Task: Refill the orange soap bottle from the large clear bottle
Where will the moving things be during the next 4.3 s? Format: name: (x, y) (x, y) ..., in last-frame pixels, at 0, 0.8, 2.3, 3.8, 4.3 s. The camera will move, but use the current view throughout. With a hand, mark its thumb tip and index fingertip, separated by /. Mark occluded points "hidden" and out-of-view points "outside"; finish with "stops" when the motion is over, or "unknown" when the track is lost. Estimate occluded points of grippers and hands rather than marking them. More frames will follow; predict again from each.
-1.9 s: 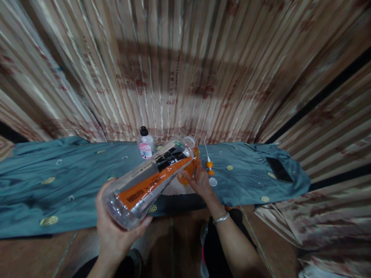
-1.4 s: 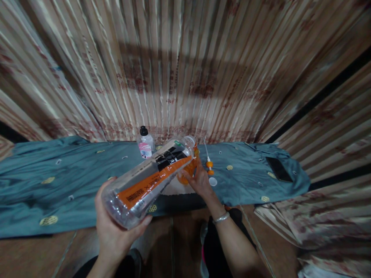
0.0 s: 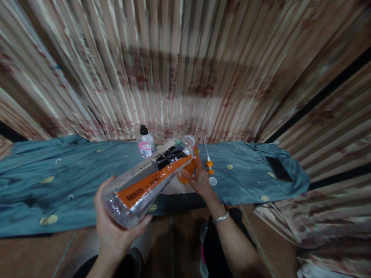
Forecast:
left hand: (146, 213)/(113, 180) (150, 212)/(113, 178) (146, 211)/(114, 180) (149, 209)/(119, 183) (154, 208)/(120, 181)

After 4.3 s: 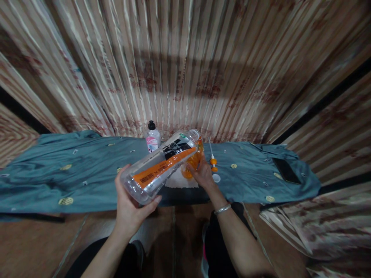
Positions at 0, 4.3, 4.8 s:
left hand: (160, 192)/(130, 167) (153, 187)/(135, 168) (156, 186)/(141, 168)

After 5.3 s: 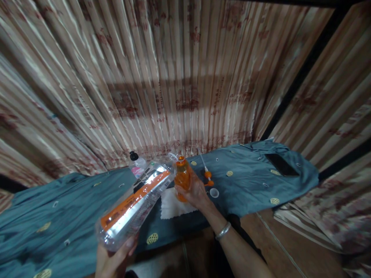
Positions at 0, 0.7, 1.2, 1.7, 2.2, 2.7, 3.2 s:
left hand: (138, 230)/(124, 206) (124, 230)/(123, 213) (119, 234)/(116, 215) (124, 232)/(120, 210) (122, 233)/(122, 220) (126, 235)/(120, 216) (125, 239)/(121, 224)

